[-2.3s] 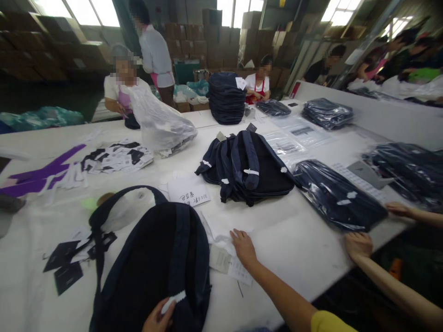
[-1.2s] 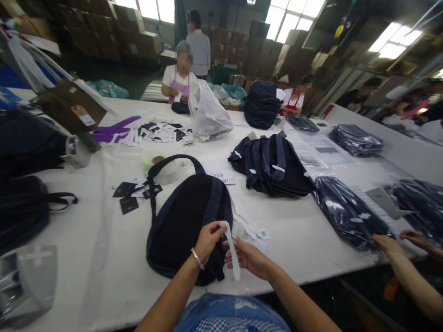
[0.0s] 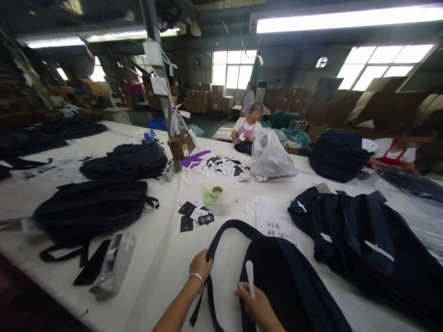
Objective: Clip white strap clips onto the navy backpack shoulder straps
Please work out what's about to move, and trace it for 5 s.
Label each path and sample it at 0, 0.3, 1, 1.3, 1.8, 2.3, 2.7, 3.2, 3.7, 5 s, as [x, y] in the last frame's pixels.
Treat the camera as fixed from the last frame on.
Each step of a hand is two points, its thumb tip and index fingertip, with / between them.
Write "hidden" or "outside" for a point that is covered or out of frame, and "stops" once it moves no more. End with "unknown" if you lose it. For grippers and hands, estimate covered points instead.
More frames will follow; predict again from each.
navy backpack with black back panel: [285, 290] [293, 313] outside outside [294, 330] [292, 327] [292, 330] [291, 322] stops
white plastic strap clip: [252, 288] [250, 269] [271, 245] [269, 243] [268, 255] [273, 259] [293, 276] outside outside outside
left hand: [213, 258]/[213, 254] [230, 246]/[237, 246] [260, 279]/[254, 285] [265, 308]/[260, 327] outside outside outside outside/[272, 326] outside outside
right hand: [239, 283]/[237, 286] [239, 256]/[231, 270] [257, 235]/[248, 239] [260, 237]/[250, 245] [261, 250]/[255, 258] [265, 253]/[257, 262] [282, 271]/[277, 277] outside outside outside

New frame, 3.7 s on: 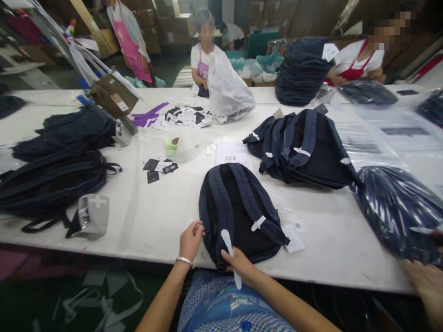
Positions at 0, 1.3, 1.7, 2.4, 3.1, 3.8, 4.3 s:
navy backpack with black back panel: [239, 214] [230, 217] [231, 215] [238, 216] [242, 218] [240, 219] [238, 218]
white plastic strap clip: [231, 255] [246, 254] [244, 256] [232, 250] [215, 239] [231, 249] [217, 245]
left hand: [207, 229]/[207, 226] [228, 236]/[231, 242] [227, 233]/[228, 224] [202, 228]/[205, 228] [204, 223]/[206, 225] [210, 233]/[211, 227] [209, 233]/[211, 227]
right hand: [221, 251]/[219, 252] [237, 248]/[242, 252] [232, 252]/[235, 255] [220, 244]/[216, 243] [209, 239]/[208, 245] [232, 237]/[225, 242] [221, 244]/[223, 246]

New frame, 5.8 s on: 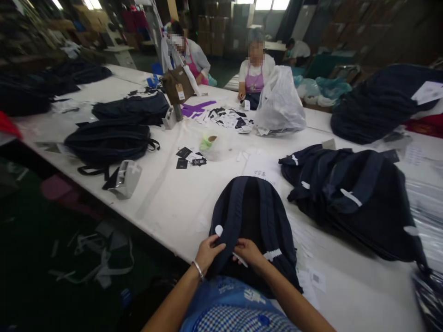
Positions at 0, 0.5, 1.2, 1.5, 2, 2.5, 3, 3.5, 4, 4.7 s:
white plastic strap clip: [227, 243] [229, 241] [224, 236] stops
left hand: [226, 243]/[226, 235] [225, 242]/[220, 229] [222, 237]/[221, 232] [221, 237]/[221, 234] [220, 238]/[220, 234] [220, 240]/[222, 238] [221, 237]/[218, 231] [217, 232]/[212, 229] [217, 229]/[215, 227] [214, 227]/[214, 228]
right hand: [228, 245]/[231, 247] [240, 249]/[235, 245] [226, 236]/[226, 239] [225, 237]/[225, 240] [223, 237]/[223, 240] [223, 238]/[222, 241] [226, 239]/[222, 234] [225, 237]/[222, 239] [225, 238]/[220, 242] [231, 235]/[224, 233]

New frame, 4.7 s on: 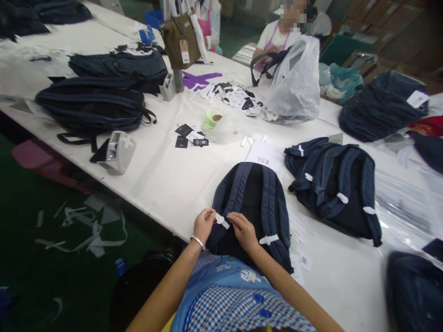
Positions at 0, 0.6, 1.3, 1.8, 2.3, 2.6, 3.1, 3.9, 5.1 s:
navy backpack with black back panel: [251, 216] [254, 217] [253, 220] [243, 204] [235, 208] [226, 221] [222, 225] [222, 231] [231, 230]
white plastic strap clip: [221, 219] [224, 225] [211, 196] stops
left hand: [217, 212]/[216, 213] [229, 223]/[228, 225] [221, 242]/[212, 230] [213, 225]/[216, 209] [224, 226]/[238, 221] [220, 233]/[230, 227] [239, 260]/[244, 248] [245, 278]/[256, 269] [188, 231]/[189, 211]
right hand: [234, 221]/[227, 219] [232, 236]/[227, 232] [289, 250]/[292, 241] [273, 259]/[265, 251] [233, 258]/[261, 255] [240, 255]/[271, 265] [237, 265]/[257, 268] [252, 283]/[244, 269] [203, 238]/[206, 226]

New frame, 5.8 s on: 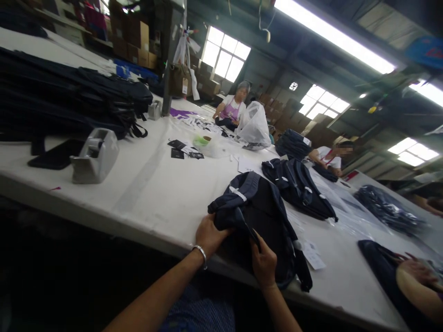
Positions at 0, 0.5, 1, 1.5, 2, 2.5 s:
left hand: [233, 228]/[221, 214] [225, 223]/[216, 210] [227, 225]/[220, 209] [226, 228]/[218, 211] [225, 224]/[224, 222] [216, 218]/[215, 213]
right hand: [252, 241]/[252, 229] [247, 244]/[248, 230] [248, 244]/[249, 229] [248, 245]/[248, 231] [246, 246]/[245, 230] [238, 242]/[233, 227]

